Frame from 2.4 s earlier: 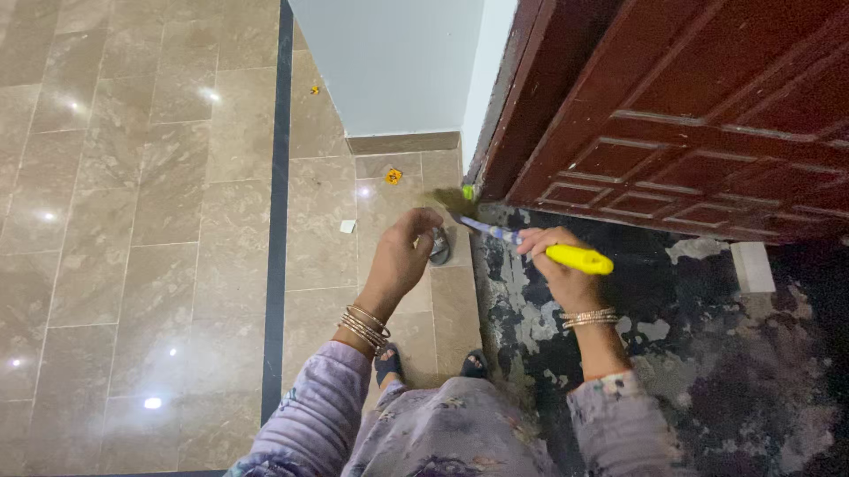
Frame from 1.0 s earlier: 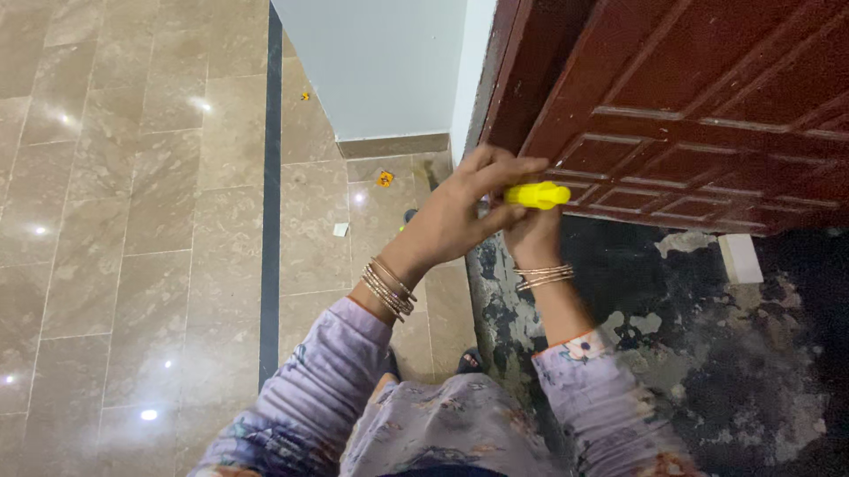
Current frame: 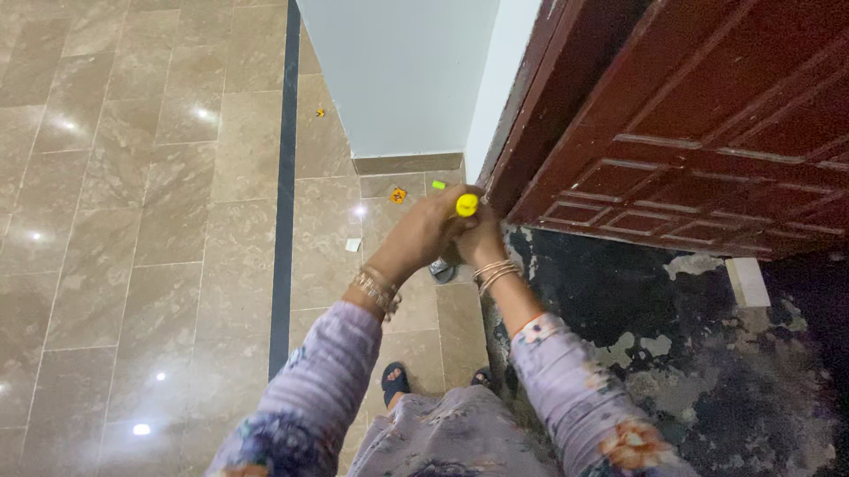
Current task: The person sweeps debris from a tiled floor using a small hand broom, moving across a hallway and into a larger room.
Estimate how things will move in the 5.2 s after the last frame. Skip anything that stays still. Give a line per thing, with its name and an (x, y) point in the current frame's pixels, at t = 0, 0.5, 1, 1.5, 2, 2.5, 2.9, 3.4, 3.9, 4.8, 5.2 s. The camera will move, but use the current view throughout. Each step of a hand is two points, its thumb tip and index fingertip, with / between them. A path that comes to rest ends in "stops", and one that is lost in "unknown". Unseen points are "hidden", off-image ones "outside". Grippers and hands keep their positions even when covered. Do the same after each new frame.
grass broom with yellow-tipped striped handle: (463, 209) (393, 184) (410, 162) (412, 121) (378, 156) (413, 244) (394, 284) (369, 267) (307, 235) (386, 123) (437, 100)
short lime-green block: (439, 184) (439, 184) (405, 148) (306, 132) (291, 173) stops
long lime-green block: hidden hidden hidden hidden hidden (360, 237) (367, 200) (370, 182) stops
left hand: (472, 223)/(479, 194) (389, 218)/(393, 200) (423, 174)/(423, 152) (419, 119)/(416, 102) (384, 163)/(382, 132) (422, 253)/(424, 233) (377, 305)/(383, 281) (342, 306)/(351, 259) (327, 237)/(333, 222) (391, 123)/(383, 92) (454, 85)/(448, 56)
right hand: (452, 216)/(449, 203) (383, 202)/(382, 191) (405, 196)/(405, 184) (409, 148)/(416, 136) (402, 177)/(405, 168) (432, 259)/(436, 247) (390, 283)/(393, 264) (416, 239)/(398, 230) (347, 242)/(351, 228) (398, 141)/(406, 130) (463, 107)/(449, 108)

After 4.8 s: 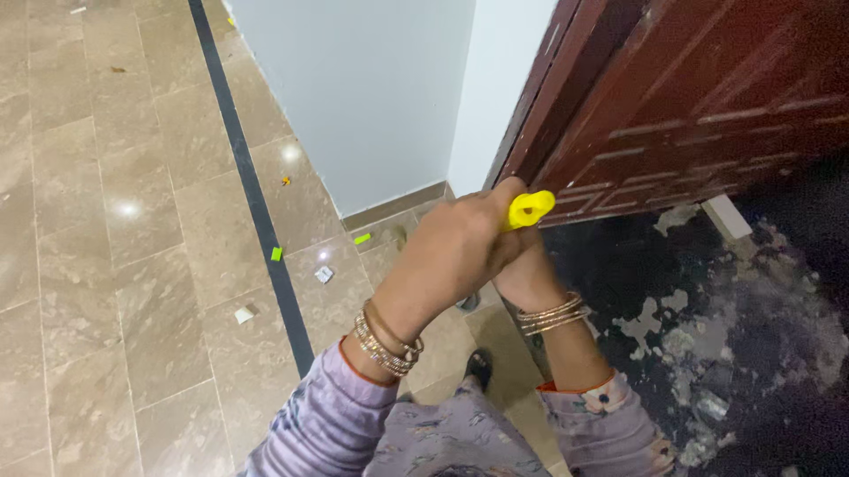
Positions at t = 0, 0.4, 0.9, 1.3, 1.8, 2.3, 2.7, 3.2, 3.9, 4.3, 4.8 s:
grass broom with yellow-tipped striped handle: (484, 220) (512, 176) (542, 166) (578, 168) (486, 257) (336, 319) (386, 279) (354, 254) (211, 276) (264, 306) (111, 266)
short lime-green block: (276, 253) (276, 253) (276, 253) (276, 253) (276, 253) (276, 253) (276, 253) (276, 253) (276, 253) (276, 253) (166, 264)
long lime-green block: (362, 238) (362, 238) (362, 238) (362, 238) (362, 238) (362, 238) (362, 238) (362, 238) (70, 297) (266, 292) (266, 292)
orange and white printed wrapper: (324, 274) (324, 274) (324, 274) (324, 274) (324, 274) (305, 289) (284, 305) (257, 322) stops
left hand: (534, 235)/(514, 205) (567, 172)/(552, 145) (610, 155)/(594, 131) (631, 164)/(613, 137) (496, 262)/(490, 245) (376, 355)/(365, 332) (397, 308)/(388, 281) (366, 263)/(362, 242) (188, 299)/(172, 275) (214, 327)/(211, 306) (107, 282)/(92, 257)
right hand: (478, 226)/(478, 211) (518, 168)/(498, 172) (556, 157)/(532, 160) (565, 166)/(549, 165) (470, 261)/(468, 255) (356, 329)/(366, 304) (392, 290)/(389, 269) (376, 270)/(370, 262) (264, 299)/(268, 269) (294, 310)/(299, 305) (172, 276)/(173, 256)

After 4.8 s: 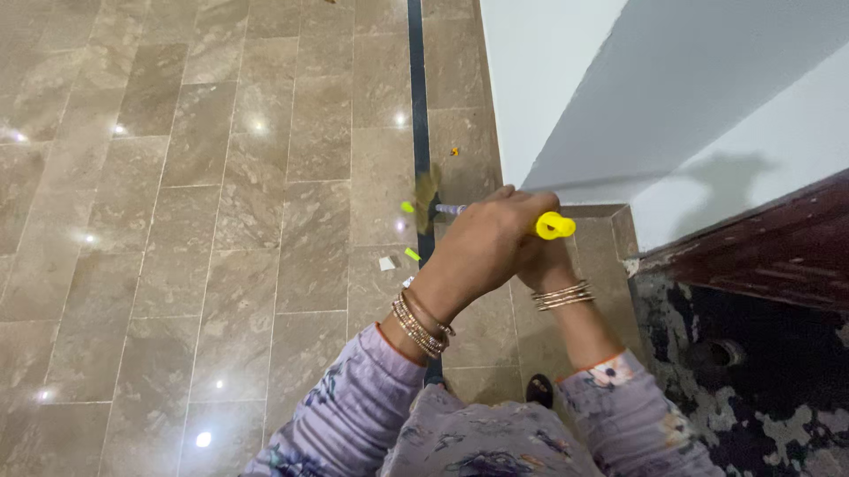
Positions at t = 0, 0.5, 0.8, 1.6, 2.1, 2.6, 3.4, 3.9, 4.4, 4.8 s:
grass broom with yellow-tipped striped handle: (484, 215) (527, 197) (530, 146) (690, 271) (545, 317) (516, 155) (493, 230) (429, 190) (414, 253) (363, 325)
short lime-green block: (407, 207) (399, 181) stops
long lime-green block: (413, 253) (413, 253) (413, 253) hidden hidden (484, 198) (434, 176) (399, 160) (355, 139) (343, 134)
left hand: (544, 241)/(549, 214) (548, 196)/(545, 178) (590, 133)/(583, 106) (621, 333)/(575, 314) (544, 349)/(520, 347) (536, 244)/(511, 246) (503, 263)/(474, 267) (432, 307)/(407, 309) (378, 365)/(350, 364) (356, 356)/(330, 359)
right hand: (492, 235)/(498, 216) (511, 215)/(509, 207) (529, 164)/(523, 149) (687, 267)/(692, 265) (533, 299)/(528, 293) (506, 142)/(503, 141) (485, 202)/(479, 195) (425, 195)/(420, 196) (411, 238)/(401, 239) (360, 303)/(353, 300)

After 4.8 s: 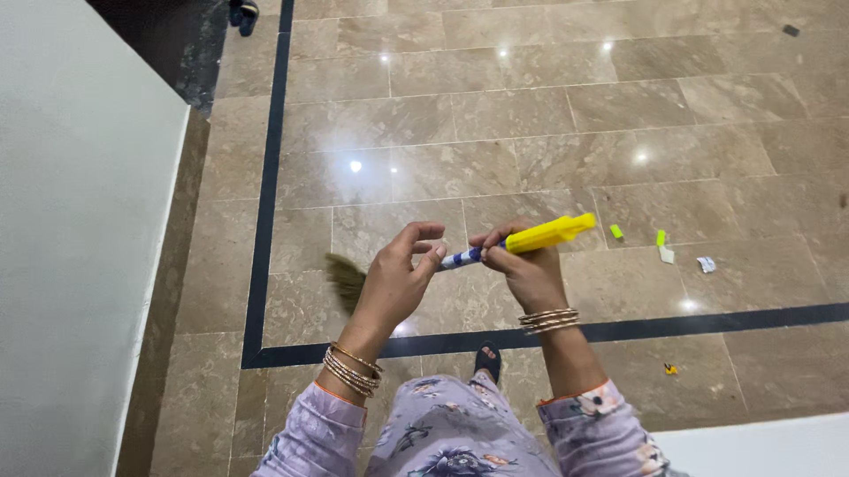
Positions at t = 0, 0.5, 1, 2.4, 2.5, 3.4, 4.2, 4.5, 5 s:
grass broom with yellow-tipped striped handle: (468, 256) (602, 202) (532, 110) (442, 38) (412, 26) (439, 56) outside outside outside
left hand: (443, 248)/(439, 228) (506, 206)/(502, 189) (524, 143)/(516, 120) (352, 115)/(349, 96) (352, 107)/(350, 87) (396, 42)/(394, 32) outside outside outside
right hand: (488, 251)/(491, 244) (587, 201)/(592, 195) (531, 82)/(535, 81) (427, 47)/(433, 81) (435, 16)/(434, 57) (456, 15)/(459, 41) outside outside outside

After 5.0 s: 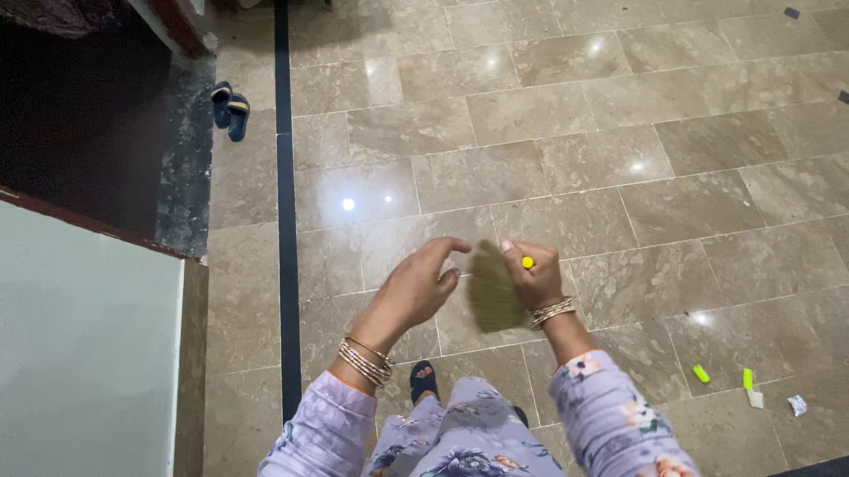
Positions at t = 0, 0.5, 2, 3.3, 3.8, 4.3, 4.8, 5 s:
grass broom with yellow-tipped striped handle: (511, 276) (572, 208) outside outside outside outside outside outside
left hand: (457, 273)/(463, 246) (474, 217)/(470, 177) outside (503, 0)/outside outside outside outside outside
right hand: (509, 245)/(515, 268) (525, 192)/(540, 227) outside/(678, 23) outside/(526, 2) outside outside outside outside

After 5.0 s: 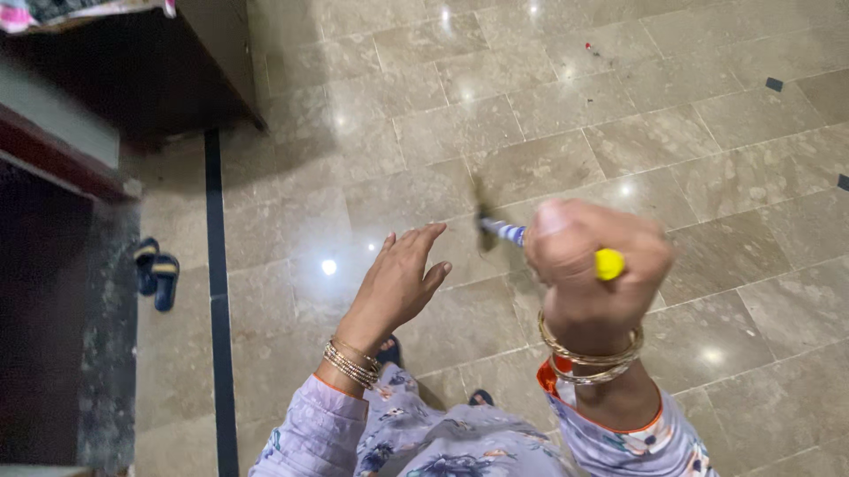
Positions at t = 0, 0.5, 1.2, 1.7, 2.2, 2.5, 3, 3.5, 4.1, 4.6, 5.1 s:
grass broom with yellow-tipped striped handle: (517, 236) (366, 194) (456, 145) (344, 65) (455, 101) (556, 85) outside outside outside outside outside
left hand: (446, 266)/(439, 224) (356, 209)/(355, 171) (338, 182)/(340, 151) (353, 115)/(349, 87) (439, 90)/(431, 63) (470, 76)/(467, 49) (484, 42)/(484, 12) (438, 16)/outside outside outside outside
right hand: (541, 215)/(545, 255) (413, 141)/(417, 180) (412, 112)/(433, 143) (416, 0)/(418, 61) (474, 67)/(477, 99) (537, 66)/(549, 88) outside outside outside/(504, 5) outside outside

